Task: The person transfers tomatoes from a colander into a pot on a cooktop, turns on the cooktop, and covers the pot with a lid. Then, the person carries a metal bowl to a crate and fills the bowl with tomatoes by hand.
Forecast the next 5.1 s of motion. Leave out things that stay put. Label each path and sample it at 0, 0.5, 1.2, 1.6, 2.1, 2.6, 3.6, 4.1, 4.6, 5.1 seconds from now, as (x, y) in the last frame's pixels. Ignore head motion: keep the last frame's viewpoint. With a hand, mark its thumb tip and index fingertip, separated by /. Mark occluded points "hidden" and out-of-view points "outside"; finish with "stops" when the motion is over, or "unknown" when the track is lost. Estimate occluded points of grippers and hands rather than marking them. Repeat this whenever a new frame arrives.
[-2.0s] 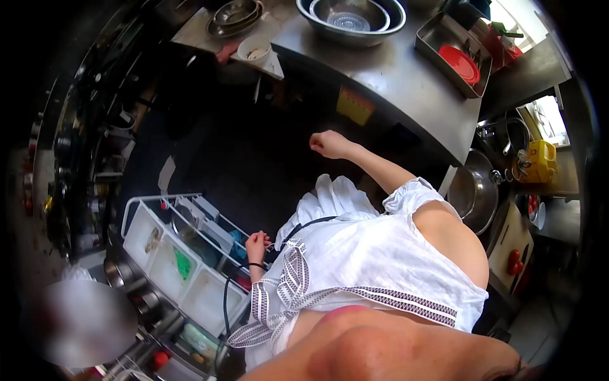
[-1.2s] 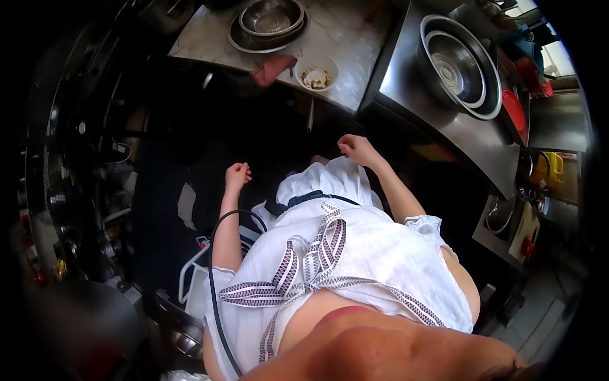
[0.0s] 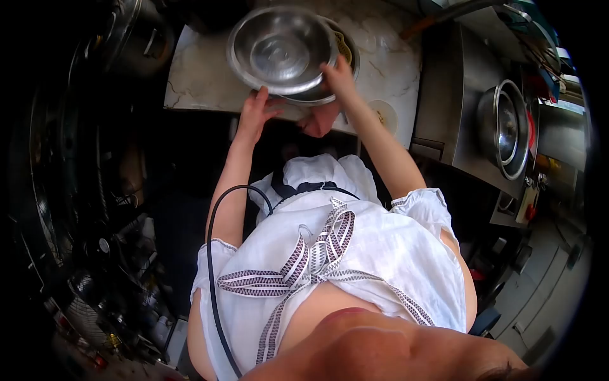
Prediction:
small steel bowl: (282, 51) (225, 111) (237, 102) hidden hidden hidden hidden hidden hidden hidden
yellow plastic strainer basket: (343, 48) (311, 53) (304, 20) (283, 71) (310, 60) (338, 84) (409, 163) stops
left hand: (265, 90)/(273, 88) (220, 143)/(224, 138) (239, 122)/(244, 120) (259, 98)/(271, 105) (238, 133)/(247, 136) (256, 190)/(261, 194) (439, 247)/(433, 246) (483, 251)/(479, 251) (503, 258)/(500, 258) (527, 243)/(524, 243)
right hand: (321, 64)/(324, 56) (334, 50)/(351, 44) (332, 42)/(328, 35) (320, 69)/(325, 50) (336, 67)/(339, 59) (359, 115)/(368, 97) (433, 289)/(431, 287) (438, 288)/(436, 287) (472, 283)/(470, 282) (527, 256)/(526, 254)

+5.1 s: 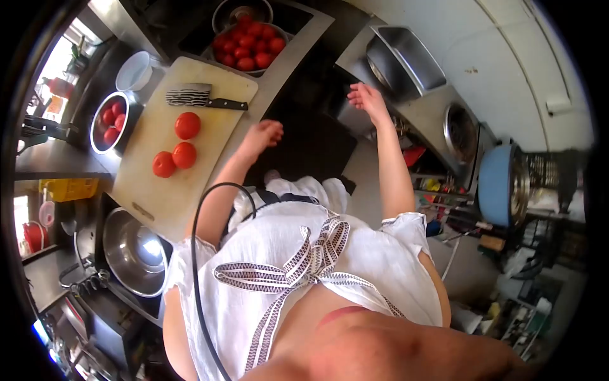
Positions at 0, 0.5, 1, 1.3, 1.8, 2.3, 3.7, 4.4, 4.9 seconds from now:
light blue colander of tomatoes: (248, 47) (248, 31) (247, 47) (247, 49) (234, 18) (178, 113) outside outside outside
left hand: (279, 123)/(281, 127) (244, 45)/(237, 56) (221, 59)/(234, 70) (223, 71)/(237, 84) (207, 43)/(225, 54) (164, 174)/(189, 161) outside outside outside
right hand: (359, 83)/(351, 88) (281, 20)/(283, 19) (258, 28)/(260, 29) (254, 23)/(257, 26) outside (161, 44)/(167, 47) outside outside outside

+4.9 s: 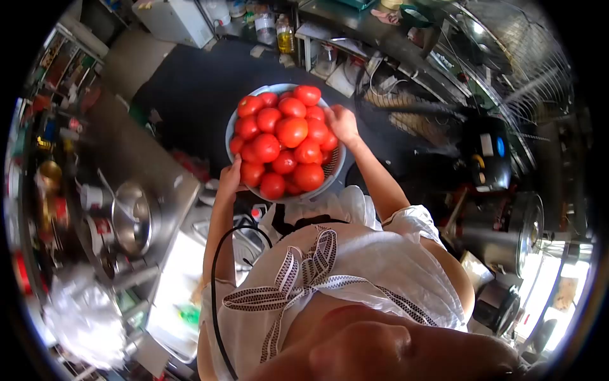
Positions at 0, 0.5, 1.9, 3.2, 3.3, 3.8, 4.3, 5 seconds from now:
light blue colander of tomatoes: (285, 143) (289, 53) (382, 17) stops
handful of red tomatoes: hidden hidden hidden hidden hidden (377, 5) outside outside
left hand: (237, 152)/(248, 166) (257, 37)/(254, 53) outside outside outside outside outside outside
right hand: (327, 109)/(330, 111) (326, 40)/(329, 45) (408, 17)/(415, 24) outside outside (377, 4)/outside outside (386, 11)/(393, 7)

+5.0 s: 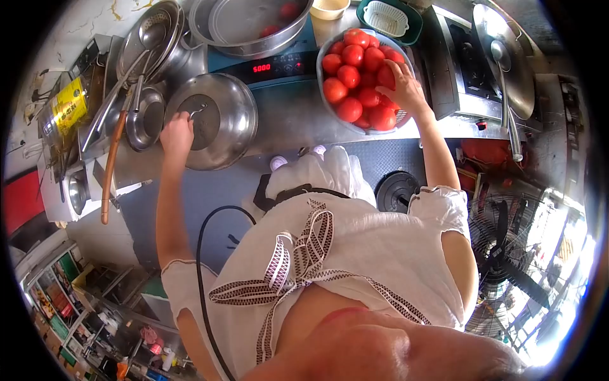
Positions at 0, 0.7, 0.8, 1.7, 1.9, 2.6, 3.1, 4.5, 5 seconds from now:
domed steel pot lid: (210, 121) (207, 134) (205, 139) (201, 164) (185, 166) (161, 165) (156, 152) (160, 127) (160, 127)
handful of red tomatoes: (390, 70) (274, 15) (270, 20) hidden hidden hidden hidden hidden hidden
left hand: (192, 121)/(187, 119) (188, 142)/(186, 135) (187, 146)/(185, 138) (175, 174)/(173, 167) (150, 178)/(146, 172) (126, 179)/(123, 172) (127, 159)/(124, 154) (172, 151)/(170, 147) (313, 126)/(318, 102)
right hand: (382, 88)/(388, 61) (269, 7)/outside (274, 12)/outside (295, 79)/(286, 72) (293, 86)/(287, 76) (296, 83)/(295, 74) (287, 88)/(281, 76) (291, 118)/(286, 108) (389, 100)/(407, 91)

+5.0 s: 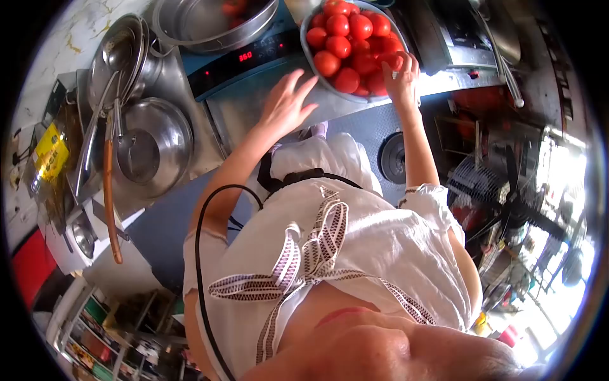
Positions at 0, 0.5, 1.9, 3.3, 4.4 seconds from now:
pair of red tomatoes: (326, 42) (328, 43) (222, 142) hidden hidden
left hand: (315, 104)/(316, 78) (353, 53)/(333, 35) (194, 134)/(222, 125) (356, 93)/(354, 70) (352, 27)/(360, 20)
right hand: (385, 64)/(402, 52) (384, 68)/(396, 47) (233, 85)/(228, 77) (386, 66)/(399, 51) (390, 58)/(399, 47)

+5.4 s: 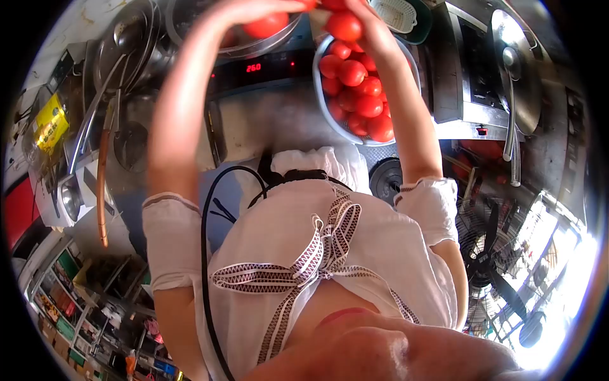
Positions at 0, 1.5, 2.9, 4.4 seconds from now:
left hand: (310, 6)/outside (331, 40)/(344, 12) (365, 115)/(384, 97) (384, 73)/(390, 60)
right hand: outside (358, 29)/(375, 4) (387, 100)/(381, 79) (397, 90)/(405, 74)

